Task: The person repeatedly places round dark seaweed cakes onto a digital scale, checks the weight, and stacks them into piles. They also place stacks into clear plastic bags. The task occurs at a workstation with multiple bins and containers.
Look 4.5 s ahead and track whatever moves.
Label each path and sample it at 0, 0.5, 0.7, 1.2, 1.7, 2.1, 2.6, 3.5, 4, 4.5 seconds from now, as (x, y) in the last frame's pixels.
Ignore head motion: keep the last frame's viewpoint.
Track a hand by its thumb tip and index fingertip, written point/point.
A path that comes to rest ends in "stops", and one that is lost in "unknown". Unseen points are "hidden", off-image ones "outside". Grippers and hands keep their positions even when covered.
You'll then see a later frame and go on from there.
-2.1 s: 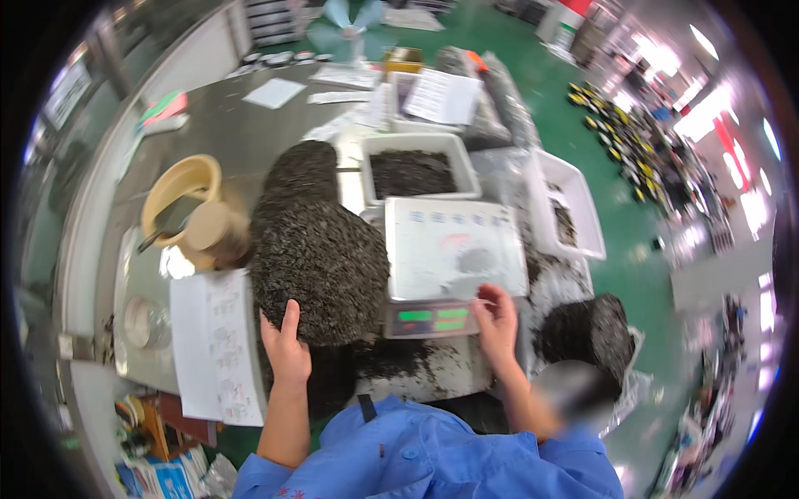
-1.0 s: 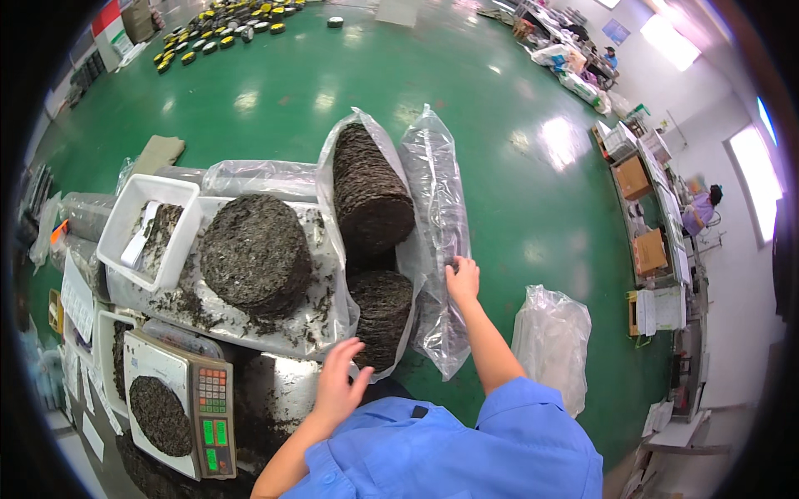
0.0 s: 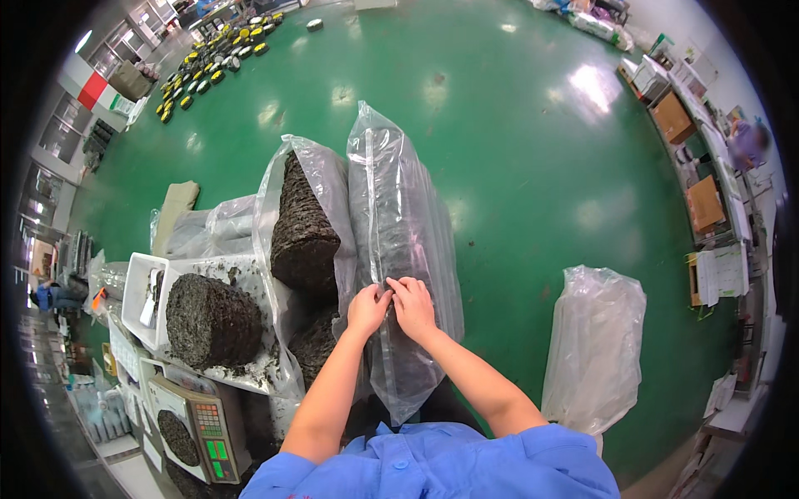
long clear plastic bag: (397, 249) (400, 249) (393, 254) (383, 261) (399, 270) (387, 265) (386, 267) (387, 235) stops
left hand: (390, 291)/(379, 298) (379, 296)/(383, 299) (381, 296)/(384, 301) (371, 293)/(370, 294) (384, 376)/(393, 349) (383, 370)/(378, 363) (385, 357)/(376, 342) (366, 296)/(357, 297) (381, 282)/(378, 275) (370, 275)/(363, 275)
right hand: (396, 296)/(392, 280) (386, 298)/(388, 294) (385, 300)/(390, 302) (413, 329)/(426, 322) (418, 362)/(425, 359) (431, 355)/(437, 354) (431, 345)/(441, 346) (417, 277)/(425, 275) (393, 276)/(393, 264) (417, 255)/(415, 251)

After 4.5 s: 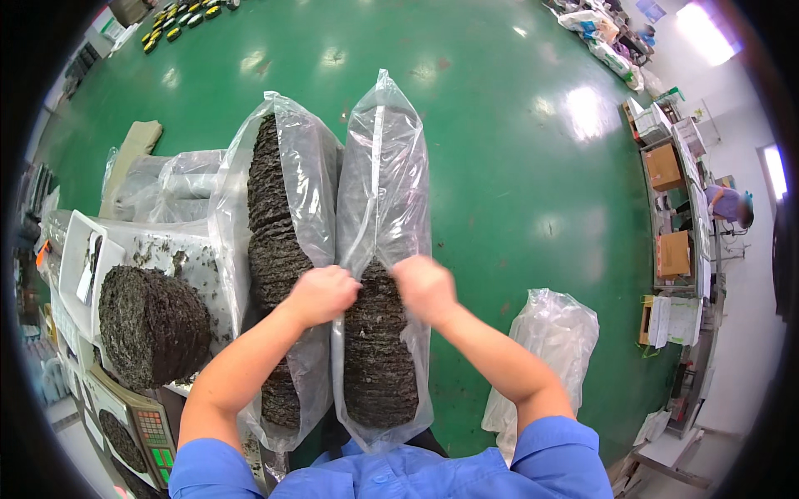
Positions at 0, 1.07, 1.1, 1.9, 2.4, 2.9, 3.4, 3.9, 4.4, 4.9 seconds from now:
long clear plastic bag: (383, 249) (438, 241) (438, 242) (444, 235) (439, 207) stops
stack of seaweed cakes: (380, 362) (380, 362) (380, 362) (380, 362) (380, 330) (385, 332) (390, 326) (377, 334) (377, 344) (375, 329)
left hand: (348, 290)/(339, 289) (294, 186)/(287, 178) (303, 181)/(295, 172) (311, 151)/(303, 153) (368, 238)/(334, 220) (378, 245)/(344, 228) (379, 236)/(341, 220) (341, 274)/(304, 232) (403, 374)/(396, 287) (404, 383)/(395, 332)
right hand: (410, 278)/(408, 272) (474, 185)/(479, 182) (463, 178)/(469, 173) (452, 138)/(457, 143) (413, 236)/(433, 227) (424, 244)/(434, 226) (433, 222)/(427, 233) (442, 240)/(429, 230) (393, 197)/(396, 207) (413, 233)/(403, 251)

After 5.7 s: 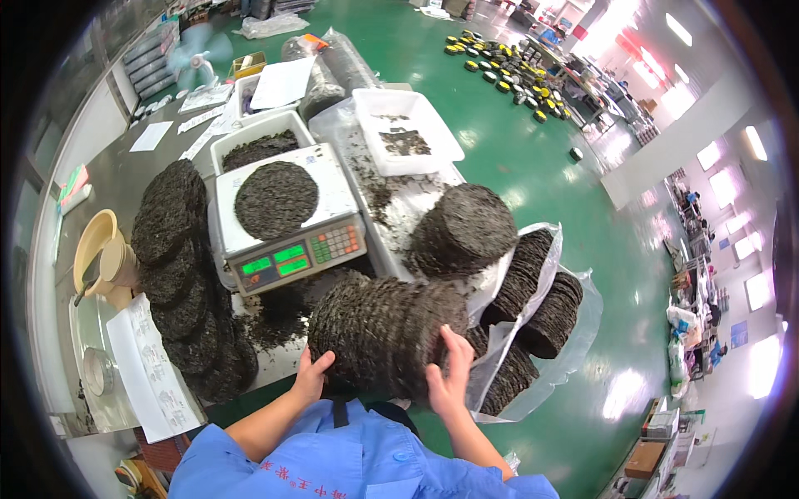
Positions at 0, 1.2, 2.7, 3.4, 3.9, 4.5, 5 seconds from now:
stack of seaweed cakes: (387, 334) (344, 297) (352, 313) stops
round seaweed cake: hidden (339, 287) (221, 258) (271, 194) (271, 194) (269, 201) (317, 271)
left hand: (334, 353)/(335, 332) (372, 351)/(342, 294) (163, 309)/(189, 279) (182, 300)/(202, 295) (224, 229)/(226, 227) (247, 241)/(234, 233) (286, 283)/(280, 266)
right hand: (427, 364)/(446, 331) (382, 282)/(377, 270) (281, 260)/(263, 241) (334, 240)/(336, 208) (318, 206)/(333, 182) (292, 186)/(315, 168) (443, 219)/(460, 211)

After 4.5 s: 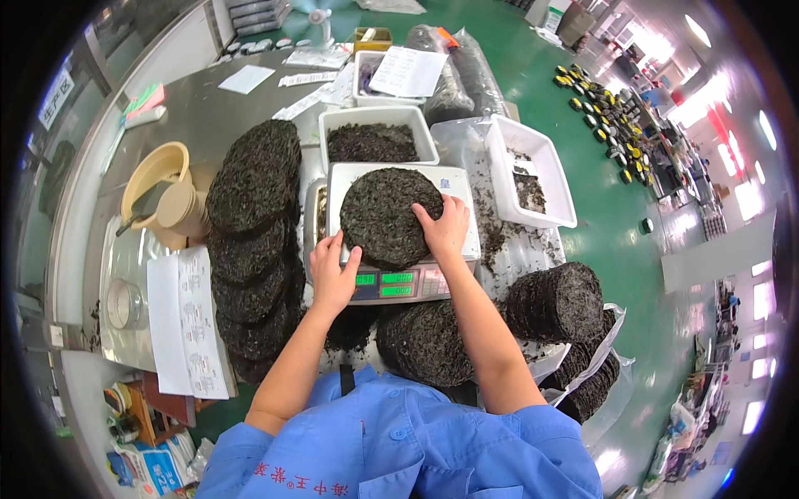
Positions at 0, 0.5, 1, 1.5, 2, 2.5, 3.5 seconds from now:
round seaweed cake: (392, 217) (433, 317) (446, 345) stops
round seaweed cake: (578, 302) (578, 302) (569, 301) (484, 216) (410, 220) stops
left hand: (356, 252)/(339, 234) (394, 316)/(389, 293) (411, 341)/(394, 301) (392, 337)/(364, 306) (334, 331)/(314, 313) (337, 216)/(327, 204) (367, 330)/(343, 303)
right hand: (418, 206)/(445, 194) (554, 296)/(569, 292) (580, 321)/(591, 325) (496, 263)/(510, 240) (472, 292)/(492, 270) (447, 236)/(473, 222) unknown

